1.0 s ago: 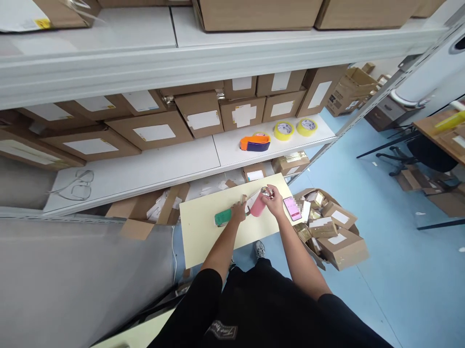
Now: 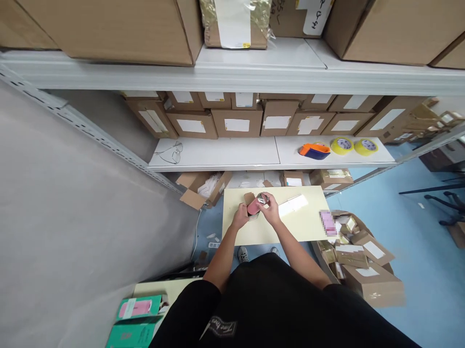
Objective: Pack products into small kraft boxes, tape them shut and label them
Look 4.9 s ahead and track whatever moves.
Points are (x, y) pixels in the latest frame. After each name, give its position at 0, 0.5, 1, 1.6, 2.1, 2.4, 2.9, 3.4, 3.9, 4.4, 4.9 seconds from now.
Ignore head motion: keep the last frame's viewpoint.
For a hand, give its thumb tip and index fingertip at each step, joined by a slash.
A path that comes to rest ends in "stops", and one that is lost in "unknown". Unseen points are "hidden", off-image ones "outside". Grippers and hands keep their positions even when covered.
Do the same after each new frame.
small green product box with white lid: (256, 207) (251, 210) (254, 210) (255, 209) (255, 209) (255, 210) (257, 208) (256, 211) (255, 210) (243, 203) (236, 197)
right hand: (258, 204)/(261, 193) (251, 216)/(252, 203) (256, 215)/(255, 203) (259, 215)/(256, 203) (259, 218)/(253, 210) (261, 216)/(258, 206) (261, 216)/(261, 207) (261, 220)/(260, 212) (261, 211)/(264, 211) (245, 204)/(243, 201) (236, 196)/(238, 191)

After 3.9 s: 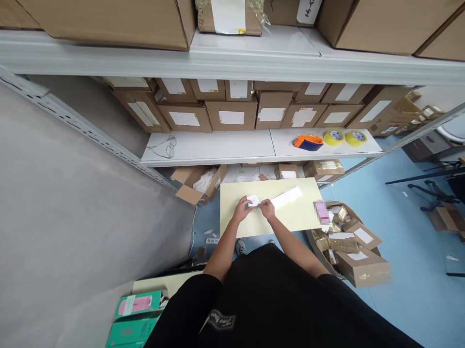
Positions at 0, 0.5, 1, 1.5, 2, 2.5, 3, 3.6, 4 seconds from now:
small green product box with white lid: (252, 203) (240, 197) (233, 191) stops
orange and blue tape dispenser: (308, 142) (308, 142) (308, 142) (308, 142) (308, 142) (301, 144) (288, 179) (304, 211) (308, 212)
left hand: (253, 208)/(253, 204) (239, 198)/(234, 192) (231, 192)/(224, 186) (252, 178)/(244, 168) (298, 168)/(298, 158) (277, 175)/(277, 166) (255, 184)/(253, 174) (267, 200)/(267, 192) (279, 209)/(278, 201)
right hand: (258, 203)/(261, 203) (242, 197)/(240, 195) (233, 190)/(234, 185) (279, 184)/(277, 176) (313, 154)/(313, 141) (304, 151)/(302, 145) (291, 186)/(290, 185) (307, 218)/(305, 216) (308, 212)/(309, 211)

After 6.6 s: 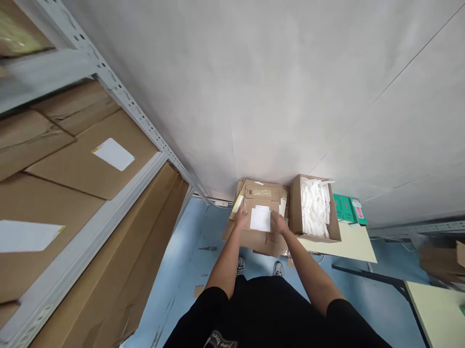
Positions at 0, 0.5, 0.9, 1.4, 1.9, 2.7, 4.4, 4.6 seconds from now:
kraft shipping box with white label: (260, 213) (257, 215) (261, 207) (297, 190) (396, 236) outside outside outside

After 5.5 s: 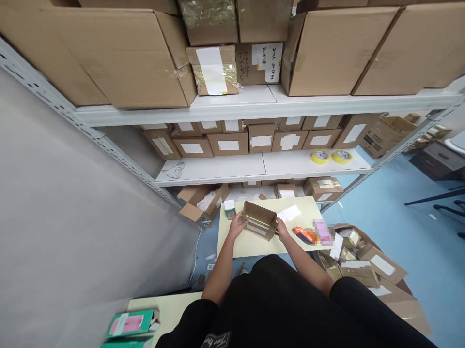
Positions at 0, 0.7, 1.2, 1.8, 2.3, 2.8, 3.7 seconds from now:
left hand: (247, 222)/(242, 211) (247, 223)/(247, 218) (245, 223)/(245, 222) (244, 223)/(240, 215) (245, 221)/(246, 213) (242, 222)/(241, 219) (244, 224)/(239, 221)
right hand: (277, 217)/(272, 217) (275, 214)/(270, 214) (269, 215)/(270, 214) (274, 217)/(271, 217) (269, 225)/(270, 215) (267, 228)/(268, 220) (278, 233)/(278, 222)

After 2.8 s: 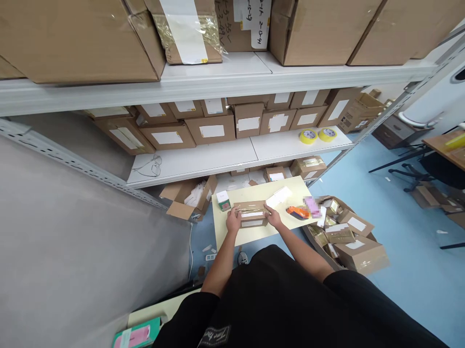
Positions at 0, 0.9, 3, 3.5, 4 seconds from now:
orange and blue tape dispenser: (298, 213) (298, 213) (276, 210) (270, 214) (271, 216)
kraft shipping box with white label: (251, 214) (252, 214) (258, 217) (258, 219) (262, 221)
left hand: (239, 212)/(238, 209) (241, 213)/(235, 211) (247, 217)/(241, 216) (251, 213)/(249, 214) (263, 204)/(261, 204)
right hand: (265, 213)/(264, 205) (275, 216)/(274, 206) (277, 217)/(275, 208) (270, 219)/(268, 215) (271, 221)/(268, 215)

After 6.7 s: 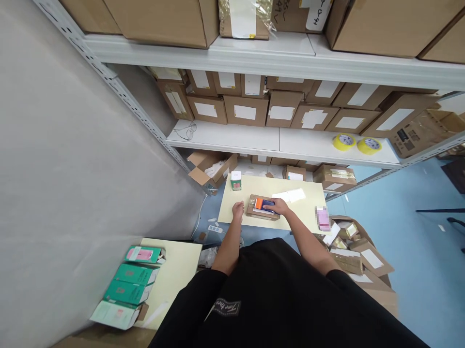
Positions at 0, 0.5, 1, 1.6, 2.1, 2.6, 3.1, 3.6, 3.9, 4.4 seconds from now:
orange and blue tape dispenser: (265, 205) (263, 205) (261, 205) (300, 213) (287, 211) (308, 216) stops
kraft shipping box with white label: (262, 209) hidden hidden (264, 205) (264, 206) (265, 204) (264, 207) (263, 203) (263, 200) (264, 195)
right hand: (263, 206)/(270, 208) (262, 206)/(267, 206) (259, 207)/(267, 205) (295, 213)/(306, 213) (286, 212)/(291, 213) (284, 210)/(284, 207) (282, 203)/(279, 208) (275, 212)/(275, 207) (275, 210)/(278, 201) (282, 212)/(284, 201)

